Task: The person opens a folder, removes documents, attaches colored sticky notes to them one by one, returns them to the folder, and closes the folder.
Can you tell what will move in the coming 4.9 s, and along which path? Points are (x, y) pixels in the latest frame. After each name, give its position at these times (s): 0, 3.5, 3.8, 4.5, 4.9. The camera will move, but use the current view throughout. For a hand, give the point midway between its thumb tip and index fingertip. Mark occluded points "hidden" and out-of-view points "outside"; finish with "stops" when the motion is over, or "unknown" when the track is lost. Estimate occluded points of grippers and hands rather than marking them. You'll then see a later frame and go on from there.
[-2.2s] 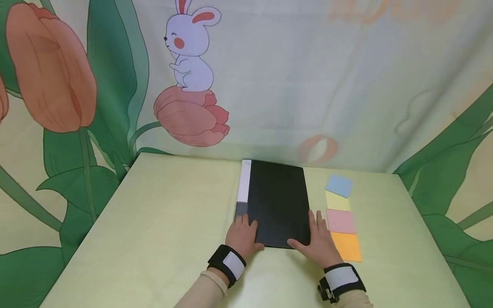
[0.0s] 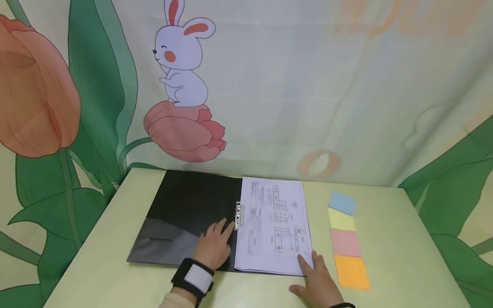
black folder: (220, 222) (177, 217) stops
stack of printed documents: (272, 226) hidden (294, 261) stops
single printed sheet: (272, 225) hidden (294, 259) stops

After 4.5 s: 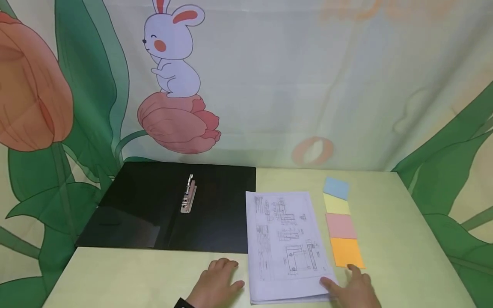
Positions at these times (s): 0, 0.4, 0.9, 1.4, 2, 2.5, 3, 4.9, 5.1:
orange sticky note pad: (347, 252) (344, 252) (354, 261) (275, 292) (254, 286) (216, 270) (213, 264) stops
single orange sticky note: hidden hidden hidden (278, 288) (295, 271) (323, 270) (279, 263) (273, 206) (279, 210)
left hand: (237, 260) (253, 262) (245, 260) (269, 248) (252, 248) (211, 237) (264, 255) (262, 213) (262, 213)

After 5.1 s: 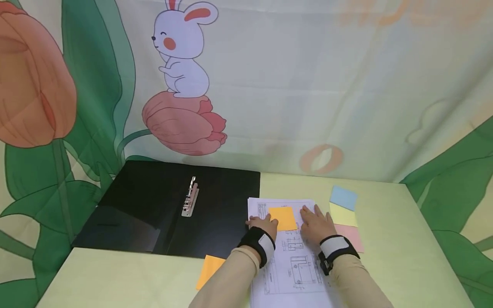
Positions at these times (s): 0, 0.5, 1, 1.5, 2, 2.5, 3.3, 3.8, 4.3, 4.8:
pink sticky note pad: (350, 237) (346, 239) (350, 254) (350, 254) (328, 269) (293, 294) (273, 293) (269, 298) (280, 281) (265, 280)
single pink sticky note: hidden hidden hidden hidden hidden hidden hidden (283, 289) (287, 299) (292, 292)
left hand: (265, 220) (262, 229) (271, 240) (279, 252) (284, 251) (287, 257) (268, 255) (270, 258) (275, 263) (263, 256)
right hand: (291, 208) (326, 240) (333, 242) (333, 243) unknown

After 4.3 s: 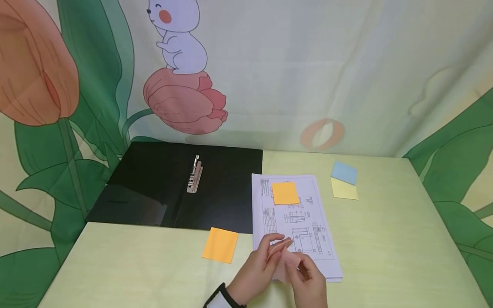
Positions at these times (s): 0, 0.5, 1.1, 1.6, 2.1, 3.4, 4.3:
pink sticky note pad: (279, 249) (265, 249) (186, 253) (187, 258) stops
single pink sticky note: (287, 266) (291, 261) (315, 258) (299, 245) (308, 226) (307, 241) (308, 242)
left hand: (275, 235) (264, 228) (201, 234) (260, 245) (276, 233) (282, 241) (282, 240)
right hand: (276, 245) (289, 246) (312, 247) (297, 239) (304, 217) (303, 229) (311, 236)

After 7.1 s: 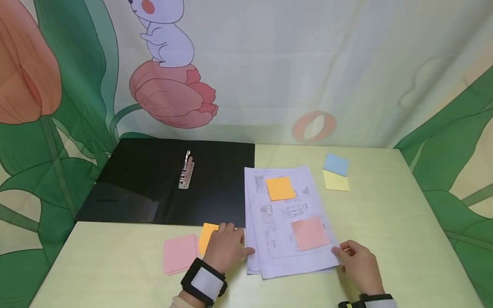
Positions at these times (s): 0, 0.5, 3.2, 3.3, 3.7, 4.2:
single printed sheet: (291, 219) (287, 184) (217, 182) stops
single orange sticky note: (281, 189) (279, 151) (219, 156) stops
single pink sticky note: (310, 234) (303, 203) (231, 196) stops
yellow sticky note pad: (336, 181) (336, 181) (336, 181) (331, 181) (339, 199) (273, 244)
left hand: (243, 237) (252, 233) (243, 245) (241, 245) (241, 245) (259, 223)
right hand: (320, 239) (311, 216) (319, 190) (316, 185) (326, 202) unknown

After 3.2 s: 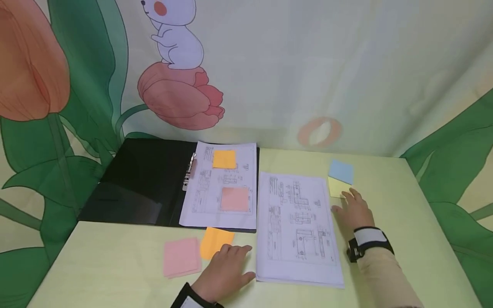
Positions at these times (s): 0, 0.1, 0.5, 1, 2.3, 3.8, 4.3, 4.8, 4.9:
yellow sticky note pad: (339, 187) (337, 188) (344, 206) (280, 252) (268, 252) (196, 222) (145, 262) stops
single yellow sticky note: hidden hidden hidden hidden (282, 260) (301, 251) (310, 263) (276, 247) (282, 237)
left hand: (246, 250) (244, 250) (244, 250) (264, 228) (262, 225) (197, 223) (142, 242) (258, 237) (264, 228)
right hand: (323, 196) (321, 192) (330, 209) unknown

